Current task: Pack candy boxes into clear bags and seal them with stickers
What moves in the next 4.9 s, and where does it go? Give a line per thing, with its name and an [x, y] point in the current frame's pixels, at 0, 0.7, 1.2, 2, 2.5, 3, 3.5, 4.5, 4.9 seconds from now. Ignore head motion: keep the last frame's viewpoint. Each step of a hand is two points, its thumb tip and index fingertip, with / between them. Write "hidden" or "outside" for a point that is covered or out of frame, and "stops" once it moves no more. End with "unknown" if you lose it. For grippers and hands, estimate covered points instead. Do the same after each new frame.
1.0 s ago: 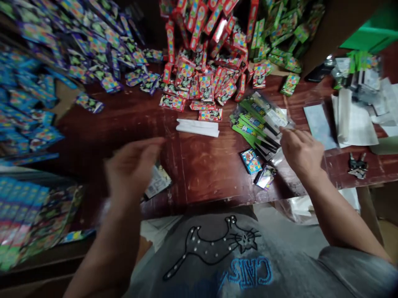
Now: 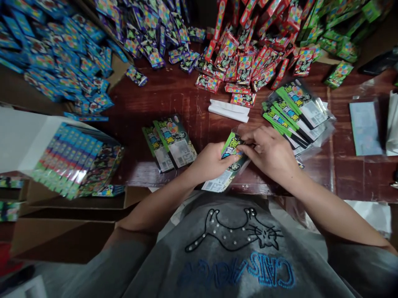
clear bag with green-black card: [226, 164] [233, 161] [231, 146] [226, 162] [220, 178] [225, 165] stops
blue candy box: [277, 150] [277, 150] [277, 150] [277, 150] [277, 150] [261, 149] [255, 161] hidden hidden
purple candy box: [292, 170] [292, 170] [292, 170] [300, 172] [281, 154] [272, 154] [266, 161] [253, 158] hidden
left hand: [238, 157]/[234, 158] [243, 175]/[241, 156] [232, 138]/[229, 137] [237, 182]/[252, 168] [230, 190]/[243, 166] [239, 180]/[233, 148] [240, 179]/[237, 149] [242, 173]/[240, 147] [243, 177]/[241, 148]
right hand: [241, 145]/[242, 142] [248, 159]/[252, 161] [238, 154]/[241, 157] [291, 185]/[305, 153] [278, 172]/[279, 134] [260, 165]/[264, 138] [265, 181]/[261, 145] [283, 127]/[300, 89] [328, 83]/[326, 70]

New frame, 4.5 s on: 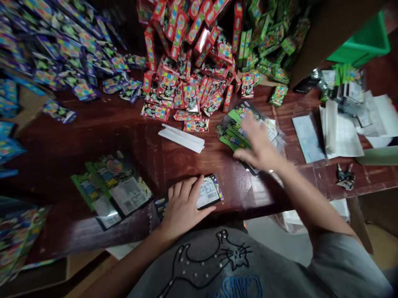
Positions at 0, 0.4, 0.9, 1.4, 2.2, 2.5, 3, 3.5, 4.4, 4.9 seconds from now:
clear bag with green-black card: [190, 196] [190, 197] [190, 198] [189, 200] [179, 209] [179, 210] [183, 206] [184, 203] [197, 203] [193, 204]
green candy box: [279, 94] [275, 96] [222, 170] [222, 170] hidden hidden [211, 203] [205, 201] hidden hidden
red candy box: [213, 103] [213, 103] [212, 106] [250, 141] [216, 200] [207, 192] [212, 194] hidden hidden hidden
left hand: [210, 204]/[202, 177] [211, 208]/[204, 177] [212, 210]/[204, 178] [210, 208]/[203, 179] [203, 217]/[191, 187] [204, 215]/[191, 188] [204, 213]/[196, 185] [206, 208]/[199, 182] [185, 188]/[188, 180] [187, 184]/[190, 181]
right hand: [238, 153]/[245, 118] [271, 106]/[269, 92] [205, 136]/[212, 121] [253, 129]/[241, 131] [219, 211]/[204, 188] [215, 214]/[198, 183] [230, 209]/[213, 175] [223, 199]/[206, 179] [209, 186]/[211, 172] [205, 187]/[201, 177]

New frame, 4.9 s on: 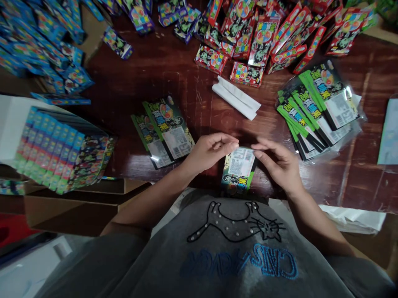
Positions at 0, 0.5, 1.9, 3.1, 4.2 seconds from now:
clear bag with green-black card: [239, 168] [239, 171] [242, 168] [245, 171] [238, 181]
left hand: [239, 147]/[238, 145] [239, 152]/[238, 149] [236, 149]/[240, 146] [238, 155]/[225, 135] [237, 153]/[234, 155]
right hand: [256, 155]/[254, 144] [255, 152]/[254, 155] [247, 153]/[240, 120] [251, 153]/[297, 113] [251, 158]/[269, 124]

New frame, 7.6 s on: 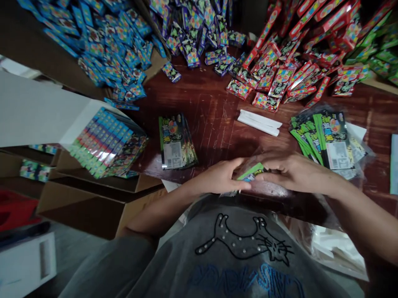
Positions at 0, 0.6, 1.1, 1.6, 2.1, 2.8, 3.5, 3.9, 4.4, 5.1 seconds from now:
clear bag with green-black card: [250, 174] [236, 162] [177, 166] [161, 161] [170, 163] [228, 166] [229, 165] [229, 165] [230, 168] [243, 165]
purple candy box: [172, 72] [172, 72] hidden hidden hidden [298, 173] [290, 167] [288, 162] [287, 168] [285, 178]
blue candy box: hidden hidden hidden hidden [168, 94] [291, 162] [276, 164] [272, 167] [273, 166] [276, 174]
blue candy box: hidden hidden hidden hidden [161, 89] [196, 106] stops
left hand: [248, 186]/[250, 174] [235, 158]/[229, 150] [160, 161]/[130, 151] [146, 159]/[119, 150] [155, 156]/[124, 143] [233, 170]/[212, 144] [262, 183]/[279, 151] [268, 174]/[275, 152] [230, 183]/[251, 176] [246, 180]/[258, 155]
right hand: [257, 178]/[253, 179] [244, 156]/[245, 160] [143, 95]/[137, 66] [134, 75]/[140, 59] [171, 96]/[173, 89] [304, 172]/[300, 165] [282, 178]/[290, 152] [296, 163]/[299, 157] [276, 185]/[269, 157] [273, 191]/[279, 160]

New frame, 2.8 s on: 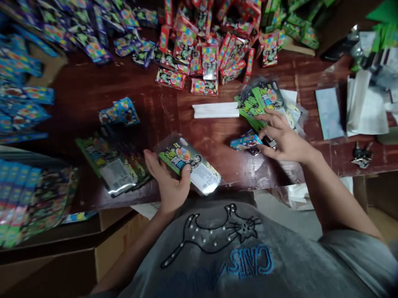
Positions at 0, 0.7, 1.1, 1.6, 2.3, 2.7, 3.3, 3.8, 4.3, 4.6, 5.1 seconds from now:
clear bag with green-black card: [188, 166] [188, 165] [188, 165] [189, 168] [202, 160] stops
purple candy box: [254, 149] [249, 146] [246, 142] [245, 148] [244, 159] [239, 156] hidden hidden hidden hidden hidden
blue candy box: [245, 142] [232, 148] [232, 151] [231, 150] [235, 158] hidden hidden hidden hidden hidden hidden
red candy box: [205, 86] [205, 86] [205, 86] [205, 86] [205, 86] [205, 86] [205, 86] [205, 86] [203, 89] [212, 121] [246, 148]
green candy box: hidden hidden hidden hidden hidden hidden hidden hidden [282, 91] [262, 151] [261, 151]
left hand: [193, 169]/[158, 150] [226, 170]/[231, 134] [231, 159]/[231, 136] [195, 183]/[214, 167] [213, 172]/[214, 145] [215, 173]/[218, 145] [215, 175]/[217, 146] [198, 92]/[198, 80] [194, 94]/[192, 82] [216, 133]/[211, 103] [247, 159]/[254, 126]
right hand: [257, 147]/[254, 141] [243, 158]/[245, 131] [250, 140]/[254, 134] [240, 167]/[225, 143] [237, 174]/[232, 143] [246, 170]/[239, 144] [238, 175]/[234, 154] [298, 41]/[310, 23] [287, 100]/[283, 86] [264, 172]/[272, 137] [256, 164]/[262, 131]

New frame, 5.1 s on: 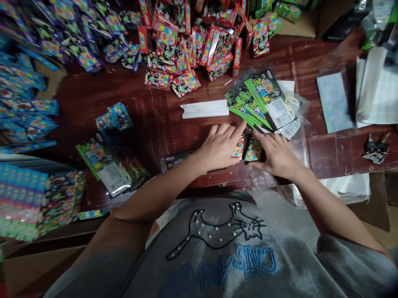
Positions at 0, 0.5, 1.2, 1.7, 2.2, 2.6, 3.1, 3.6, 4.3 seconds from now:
clear bag with green-black card: [190, 161] [196, 160] [199, 162] [199, 161] [214, 163] [206, 170] [202, 171] [201, 171] [199, 167]
white sticker sheet: [205, 109] [205, 109] [205, 109] [205, 109] [205, 109] [205, 109] [205, 109] [205, 109] [199, 122]
red candy box: [238, 147] [236, 146] [229, 160] hidden hidden hidden hidden hidden hidden
green candy box: [253, 150] [249, 152] [234, 160] [233, 147] [219, 136] hidden hidden hidden hidden
left hand: [240, 158]/[245, 122] [211, 174]/[211, 140] [212, 173]/[216, 148] [212, 172]/[211, 142] [214, 157]/[202, 133] [196, 154]/[196, 148] [193, 148]/[195, 147] [193, 152]/[194, 149] [185, 133]/[175, 117]
right hand: [249, 163]/[253, 128] [239, 163]/[241, 133] [239, 172]/[228, 150] [240, 163]/[232, 139] [226, 151]/[225, 136] [219, 152]/[223, 142] [209, 153]/[208, 150] [204, 148]/[206, 151] [178, 112]/[186, 114]

